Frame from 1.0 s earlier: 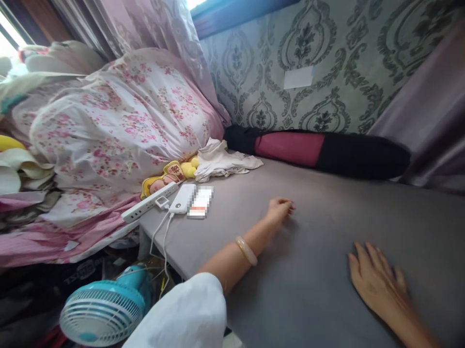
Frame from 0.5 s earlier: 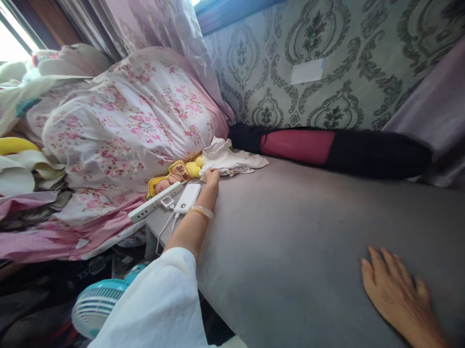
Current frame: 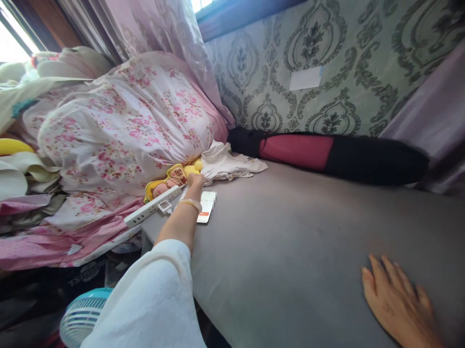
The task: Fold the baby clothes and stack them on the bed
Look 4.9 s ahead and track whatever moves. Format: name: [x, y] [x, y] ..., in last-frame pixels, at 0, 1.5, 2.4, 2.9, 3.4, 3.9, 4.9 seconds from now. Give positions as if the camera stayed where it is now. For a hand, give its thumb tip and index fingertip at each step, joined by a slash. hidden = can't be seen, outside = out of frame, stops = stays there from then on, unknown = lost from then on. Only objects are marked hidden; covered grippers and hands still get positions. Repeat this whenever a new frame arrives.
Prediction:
white long-sleeved baby shirt: [222, 159] [242, 163] [333, 205] [356, 231] [358, 215] [374, 224] [400, 225]
left hand: [203, 177]/[199, 175] [242, 156]/[241, 157] [328, 191]/[319, 192] [376, 213]/[359, 207] [339, 223]/[324, 219] [352, 236]/[334, 224] [314, 158]/[311, 158]
right hand: [367, 275]/[370, 259] [367, 272]/[371, 258] [370, 269]/[381, 252] [370, 250]/[372, 237] [394, 204]/[380, 193] [418, 177]/[408, 174] outside

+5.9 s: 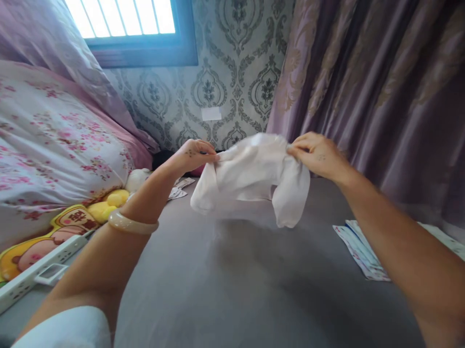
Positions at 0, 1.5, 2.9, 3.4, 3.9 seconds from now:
white long-sleeved baby shirt: [251, 172] [247, 193] [246, 247] [247, 255] [248, 255]
left hand: [214, 149]/[211, 149] [219, 152]/[215, 155] [211, 195]/[213, 198] [214, 215]/[216, 214] [213, 215]/[216, 213]
right hand: [288, 147]/[288, 154] [288, 156]/[286, 162] [273, 196]/[271, 196] [268, 214]/[266, 215] [268, 213]/[268, 212]

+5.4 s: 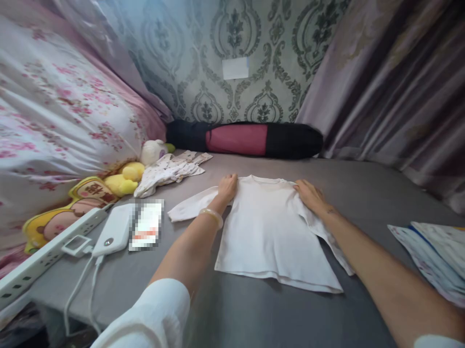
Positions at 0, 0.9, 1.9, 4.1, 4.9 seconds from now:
white long-sleeved baby shirt: [267, 226] [267, 222] [268, 223] [275, 221] [269, 219]
right hand: [295, 186]/[294, 188] [329, 215]/[329, 220] [356, 203]/[351, 205] [312, 231]/[314, 228] [319, 253]/[325, 257]

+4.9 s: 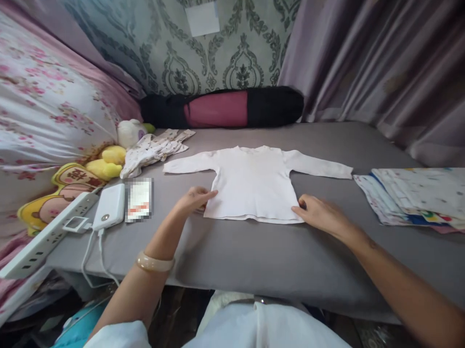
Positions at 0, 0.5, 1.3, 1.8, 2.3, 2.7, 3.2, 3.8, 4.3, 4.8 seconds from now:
left hand: [220, 194]/[211, 200] [218, 173]/[215, 172] [252, 168]/[250, 163] [248, 158]/[242, 153] [250, 159]/[241, 153] [255, 161]/[255, 155] [281, 165]/[280, 158] [291, 169]/[284, 155] [288, 171]/[284, 155] [243, 149]/[242, 152]
right hand: [292, 204]/[297, 207] [263, 186]/[265, 175] [257, 170]/[259, 162] [258, 158]/[265, 151] [287, 153]/[283, 151] [334, 170]/[340, 167] [329, 167]/[331, 167] [331, 141]/[333, 138] [303, 142]/[303, 140] [288, 140]/[287, 143]

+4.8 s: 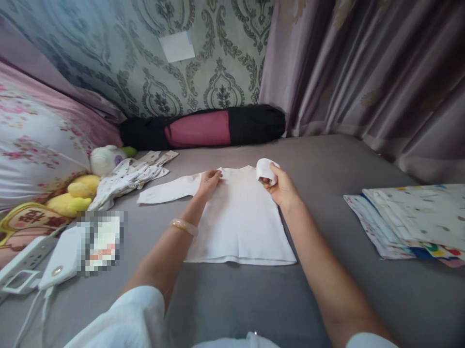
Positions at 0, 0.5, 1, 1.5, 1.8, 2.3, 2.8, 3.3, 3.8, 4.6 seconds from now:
left hand: [224, 170]/[224, 173] [220, 179]/[216, 170] [218, 183]/[223, 177] [216, 183]/[223, 177] [216, 184]/[222, 177] [219, 185]/[221, 175] [216, 181]/[212, 175] [200, 183]/[200, 179] [167, 189]/[163, 184] unknown
right hand: [268, 163]/[267, 165] [233, 195]/[233, 183] [225, 190]/[230, 180] [241, 183]/[250, 174] [256, 180]/[266, 172] [238, 176]/[247, 168] [228, 177]/[232, 168] [215, 179]/[220, 172] [196, 182]/[200, 173] unknown

